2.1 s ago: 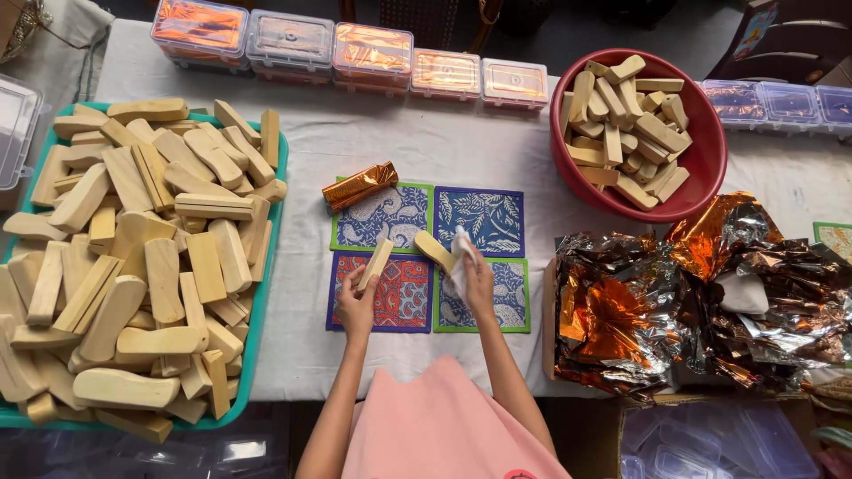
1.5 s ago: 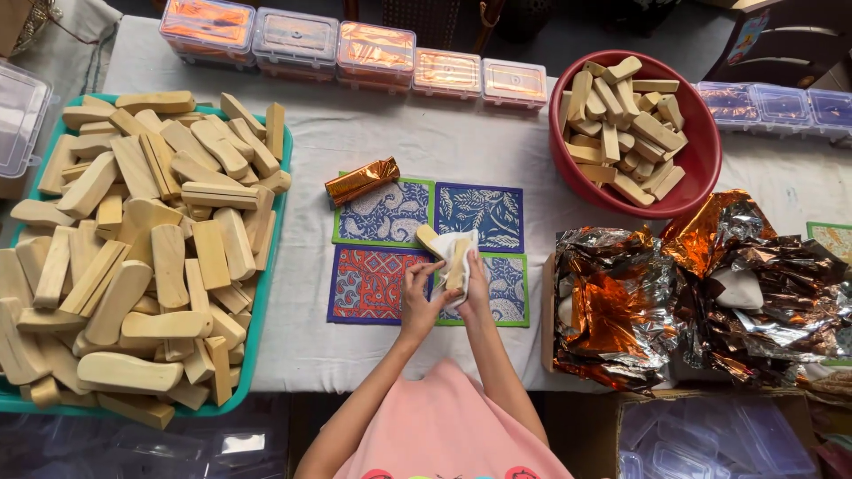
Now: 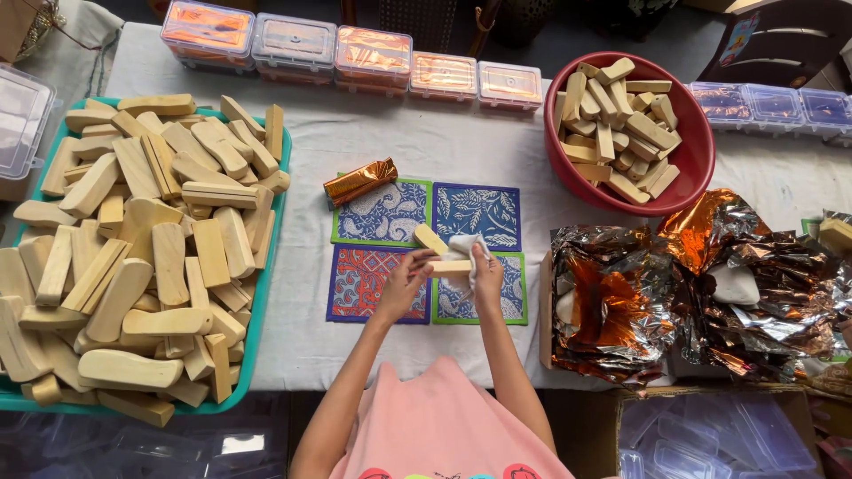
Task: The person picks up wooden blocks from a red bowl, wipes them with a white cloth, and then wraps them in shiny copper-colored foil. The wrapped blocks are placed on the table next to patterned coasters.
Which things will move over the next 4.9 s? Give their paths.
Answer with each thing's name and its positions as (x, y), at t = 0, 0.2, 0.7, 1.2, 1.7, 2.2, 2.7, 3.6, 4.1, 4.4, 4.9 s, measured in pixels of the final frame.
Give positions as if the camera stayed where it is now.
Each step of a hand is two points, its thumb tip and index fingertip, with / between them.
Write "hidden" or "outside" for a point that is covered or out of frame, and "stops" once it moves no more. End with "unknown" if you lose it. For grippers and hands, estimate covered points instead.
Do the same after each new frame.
pale wooden block: (449, 267) (465, 280) (436, 253) (452, 268) (424, 239) (415, 249) (415, 244) (415, 244) (415, 244) (415, 244) (425, 241)
pale wooden block: (433, 241) (433, 241) (433, 241) (433, 241) (433, 241) (433, 241) (433, 241) (433, 241) (433, 241) (431, 239) (458, 245)
white cloth: (469, 253) (468, 249) (428, 273) (464, 250) (436, 262) (454, 267) (447, 265) (312, 244) (313, 235) (305, 238) (317, 243)
left hand: (432, 266)/(431, 252) (462, 307)/(455, 275) (438, 280)/(404, 244) (440, 272)/(436, 268) (438, 273)/(412, 237) (430, 281)/(421, 255) (443, 275)/(439, 257) (319, 279)/(280, 271) (348, 268)/(339, 246) (329, 277)/(330, 265) (416, 259)/(435, 237)
right hand: (477, 246)/(469, 244) (492, 246)/(479, 240) (445, 261)/(437, 250) (480, 246)/(472, 240) (444, 254)/(437, 249) (469, 261)/(463, 258) (460, 261)/(451, 255) (461, 264)/(464, 252) (442, 270)/(447, 245) (434, 269)/(441, 247) (474, 260)/(474, 249)

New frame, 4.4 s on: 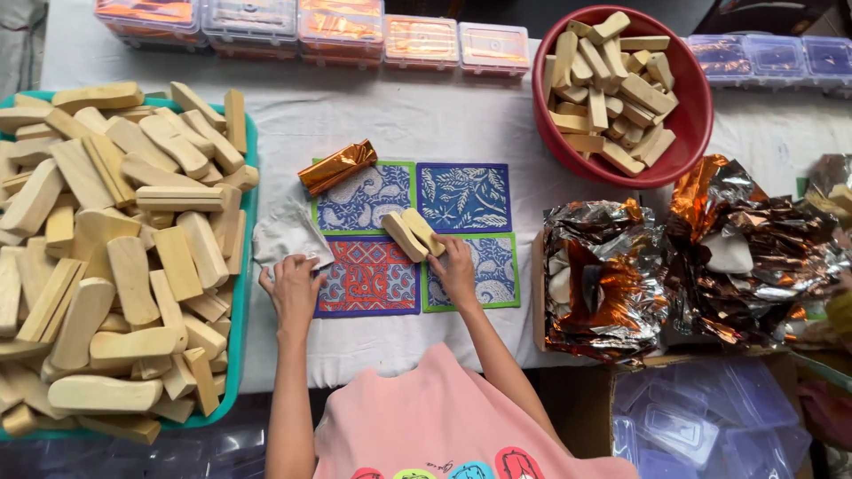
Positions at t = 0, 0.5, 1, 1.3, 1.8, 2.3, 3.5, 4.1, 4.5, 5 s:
pale wooden block: (403, 237) (417, 232) (415, 227) (374, 210) (433, 229) (428, 236) stops
pale wooden block: (423, 232) (452, 234) (458, 231) (432, 223) (436, 243) (428, 244) stops
left hand: (318, 272)/(319, 260) (409, 249)/(428, 225) (419, 241)/(416, 219) (386, 223)/(369, 209) (433, 241)/(435, 218) (422, 247)/(430, 215) (403, 249)/(409, 223) (404, 251)/(403, 210) (406, 258)/(396, 241) (565, 301)/(563, 279)
right hand: (428, 258)/(435, 235) (470, 245)/(470, 233) (447, 255)/(465, 233) (442, 239)/(448, 220) (453, 249)/(459, 225) (438, 256)/(452, 218) (443, 251)/(439, 229) (442, 259)/(458, 213) (632, 281)/(636, 275) (620, 298)/(633, 269)

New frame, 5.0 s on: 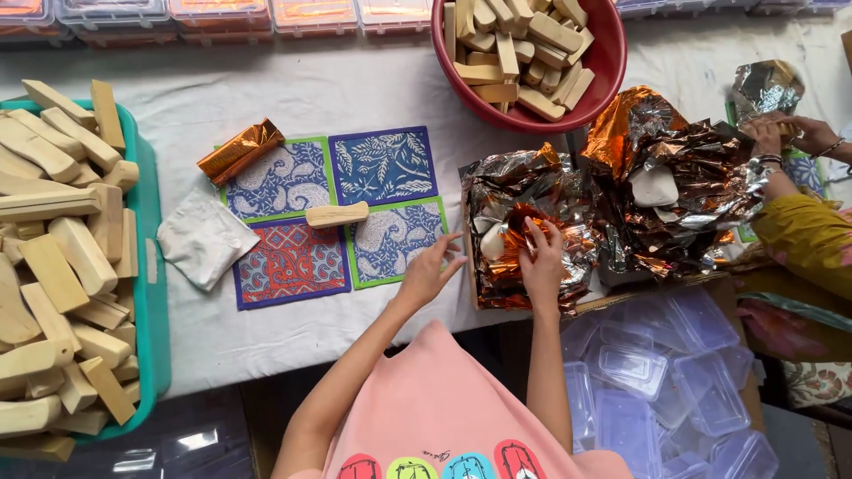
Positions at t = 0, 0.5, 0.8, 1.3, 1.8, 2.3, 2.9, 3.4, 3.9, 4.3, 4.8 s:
copper and silver foil sheet: (530, 234) (545, 245) (529, 257) (527, 250) (530, 250) (592, 190) (469, 181) (369, 213) (370, 208) (357, 207) (344, 191)
small white stone: (493, 242) (493, 242) (493, 242) (506, 247) (502, 247) (535, 238) (503, 246) stops
left hand: (463, 259)/(459, 237) (539, 305)/(550, 270) (559, 324)/(566, 296) (524, 265)/(519, 251) (521, 268)/(516, 233) (546, 257)/(544, 224) (442, 243)/(440, 230) (288, 245)/(290, 246) (329, 250)/(319, 236) (322, 248)/(303, 226) (302, 236)/(262, 223)
right hand: (521, 248)/(529, 217) (562, 276)/(559, 253) (545, 239)/(549, 224) (547, 235)/(556, 229) (560, 231)/(567, 230) (670, 221)/(671, 228) (540, 225)/(544, 230) (403, 231)/(414, 209) (344, 248)/(316, 222) (333, 244)/(324, 229) (370, 232)/(383, 221)

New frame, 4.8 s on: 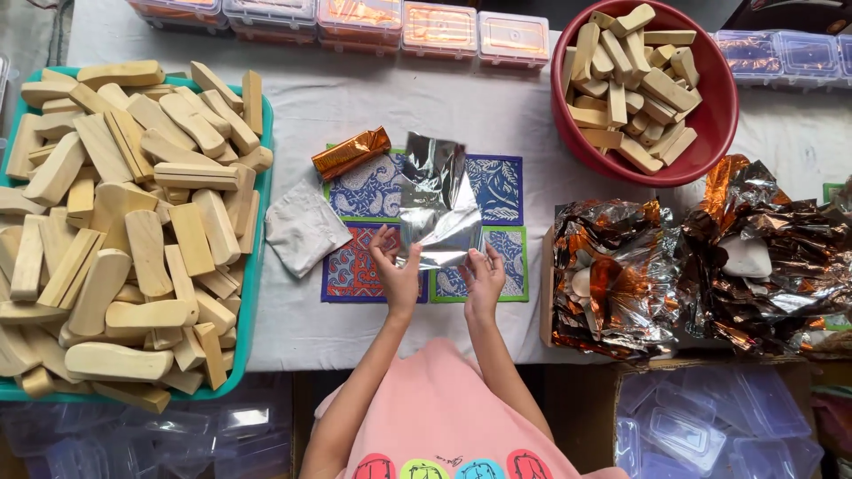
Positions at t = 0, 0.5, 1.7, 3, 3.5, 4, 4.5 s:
pale wooden block: hidden hidden (481, 223) (432, 232) stops
pale wooden block: hidden hidden (471, 225) (432, 240) stops
copper and silver foil sheet: (438, 204) (426, 205) (413, 212) (422, 207) (422, 210) (416, 207) (415, 206)
left hand: (421, 244)/(386, 225) (431, 258)/(446, 236) (443, 272)/(445, 243) (426, 251)/(426, 237) (436, 254)/(430, 223) (431, 257)/(417, 234) (430, 256)/(411, 232)
right hand: (474, 250)/(484, 241) (467, 251)/(474, 240) (472, 240)/(479, 229) (453, 248)/(448, 224) (455, 255)/(443, 232) (462, 225)/(473, 204) (460, 220)/(459, 207)

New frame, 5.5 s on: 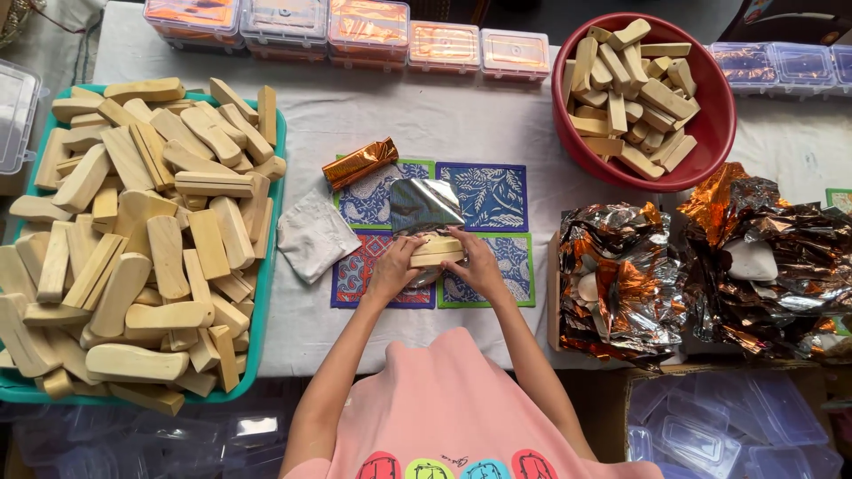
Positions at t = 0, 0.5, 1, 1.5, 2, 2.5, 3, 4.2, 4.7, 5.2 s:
copper and silver foil sheet: (426, 217) (425, 216) (424, 215) (424, 223) (422, 230) (418, 231) (418, 228) (419, 224) (423, 231) (424, 237)
left hand: (420, 270)/(423, 239) (421, 272)/(416, 242) (415, 271)/(416, 246) (418, 270)/(417, 245) (418, 259)/(412, 254) (416, 252)/(410, 254) (431, 267)/(431, 249) (424, 256)/(422, 227) (427, 222)/(416, 198) (424, 221)/(421, 210)
right hand: (443, 262)/(450, 230) (448, 271)/(445, 236) (447, 270)/(443, 237) (447, 266)/(447, 240) (447, 252)/(443, 239) (447, 245)/(448, 241) (446, 242)/(449, 241) (444, 253)/(430, 224) (445, 254)/(437, 215) (443, 254)/(442, 198)

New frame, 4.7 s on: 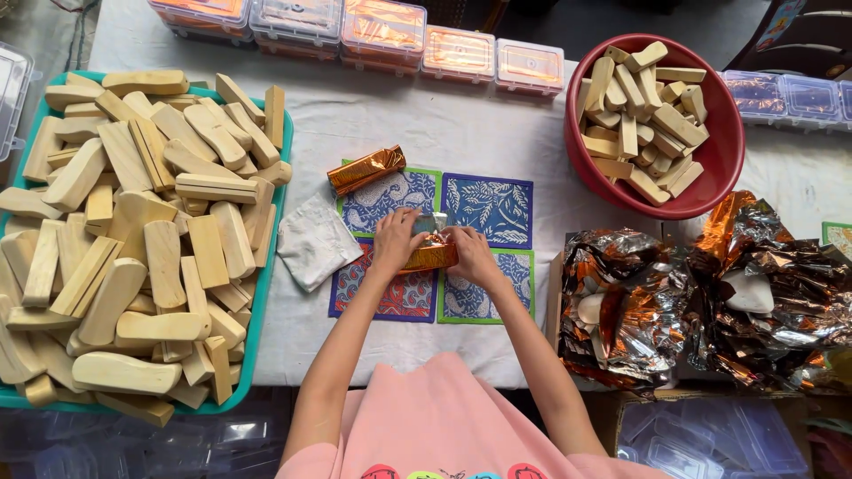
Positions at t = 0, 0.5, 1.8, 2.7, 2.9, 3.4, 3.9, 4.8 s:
copper and silver foil sheet: (427, 247) (427, 253) (428, 262) (430, 258) (430, 256) (435, 263) (435, 261) (372, 184)
left hand: (431, 238)/(422, 213) (427, 235)/(426, 224) (386, 265)/(378, 247) (420, 270)/(423, 256) (420, 267)/(424, 254) (421, 253)/(420, 252) (418, 257)/(415, 254) (366, 196)/(350, 179)
right hand: (448, 272)/(443, 232) (446, 271)/(449, 216) (462, 253)/(457, 247) (460, 270)/(455, 257) (457, 271)/(455, 254) (449, 275)/(455, 253) (457, 270)/(455, 249) (399, 183)/(394, 162)

